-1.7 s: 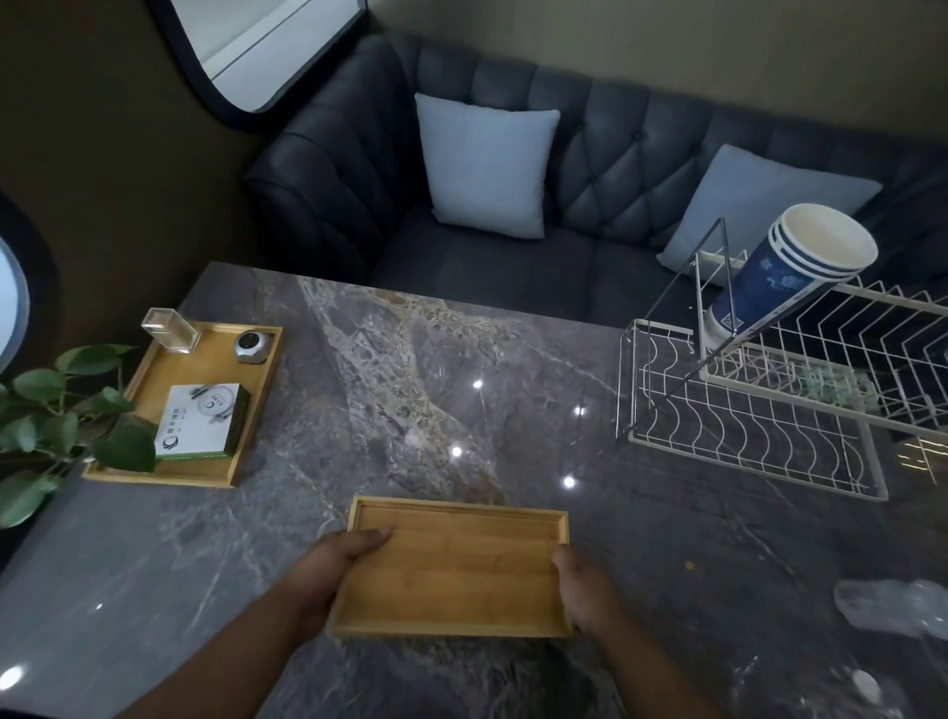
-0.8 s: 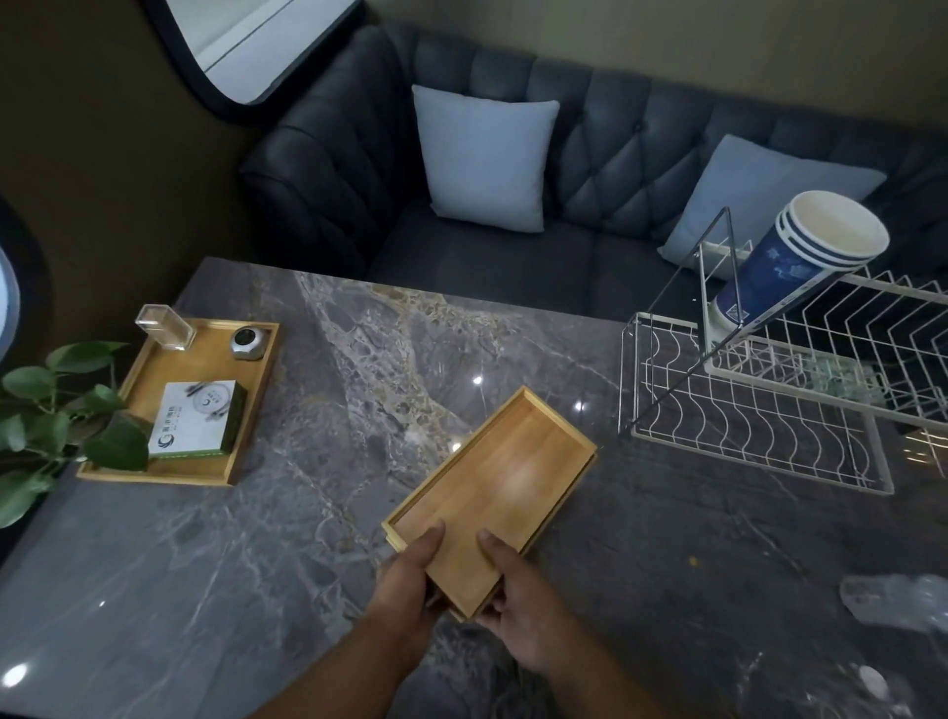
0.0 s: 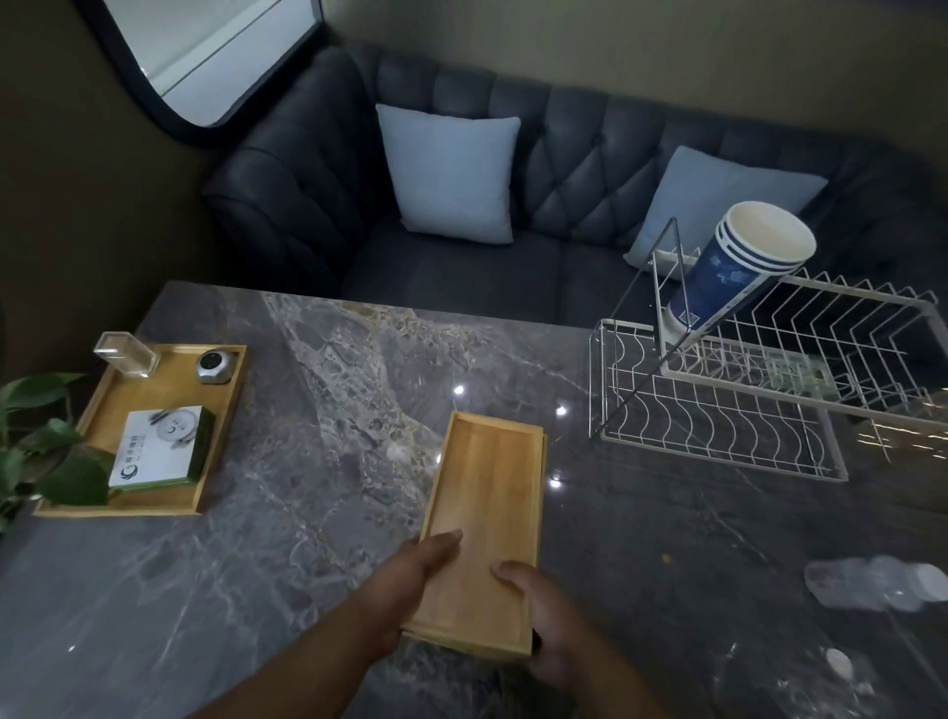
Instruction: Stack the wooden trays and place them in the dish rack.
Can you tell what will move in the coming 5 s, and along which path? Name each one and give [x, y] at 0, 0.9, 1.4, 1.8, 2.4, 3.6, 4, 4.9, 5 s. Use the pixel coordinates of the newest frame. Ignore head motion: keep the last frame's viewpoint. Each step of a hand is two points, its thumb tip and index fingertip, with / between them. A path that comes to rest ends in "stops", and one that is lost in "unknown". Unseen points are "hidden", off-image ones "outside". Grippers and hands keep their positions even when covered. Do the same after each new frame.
stack of wooden trays: [481, 534] [508, 545] [570, 552] [583, 556] [608, 585] [722, 492] [725, 451] [694, 381] [689, 378]
left hand: [467, 538]/[465, 552] [501, 587]/[503, 583] [569, 597]/[565, 589] [576, 607]/[582, 602] [595, 648]/[587, 627] [739, 575]/[706, 579] [733, 514]/[711, 520] [690, 427]/[680, 435] [686, 421]/[675, 433]
right hand: [486, 572]/[478, 581] [523, 569]/[516, 584] [601, 601]/[583, 607] [614, 619]/[587, 622] [628, 670]/[597, 664] [752, 552]/[716, 550] [754, 502]/[715, 506] [725, 424]/[706, 436] [720, 420]/[702, 431]

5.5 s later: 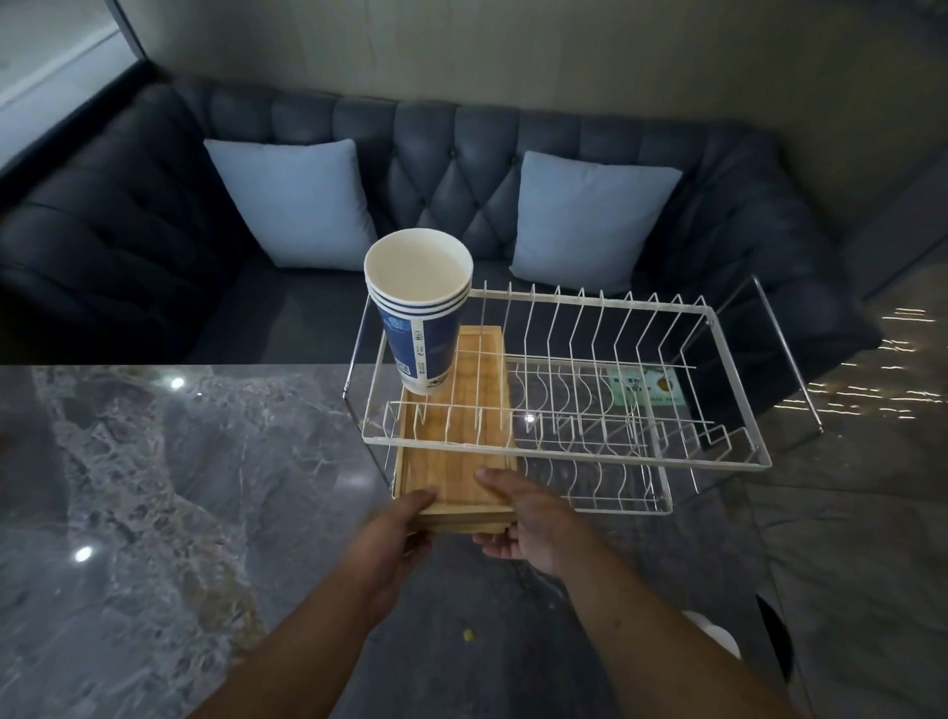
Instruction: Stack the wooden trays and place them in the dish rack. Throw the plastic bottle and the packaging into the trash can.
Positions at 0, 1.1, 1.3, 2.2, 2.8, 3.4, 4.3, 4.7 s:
plastic bottle with white cap: [711, 635] [711, 635] [711, 635] [711, 635] [711, 635] [706, 642] outside outside
clear plastic packaging: outside outside outside outside outside [630, 718] [848, 673] [836, 660]
left hand: [434, 493]/[436, 498] [435, 550]/[376, 532] [444, 623]/[392, 569] outside/[578, 674] outside outside/[624, 666] [856, 680]/[855, 629] [865, 660]/[839, 624]
right hand: [471, 475]/[473, 491] [500, 538]/[525, 522] [500, 623]/[528, 576] outside outside/[771, 620] [714, 670]/[742, 620] outside outside

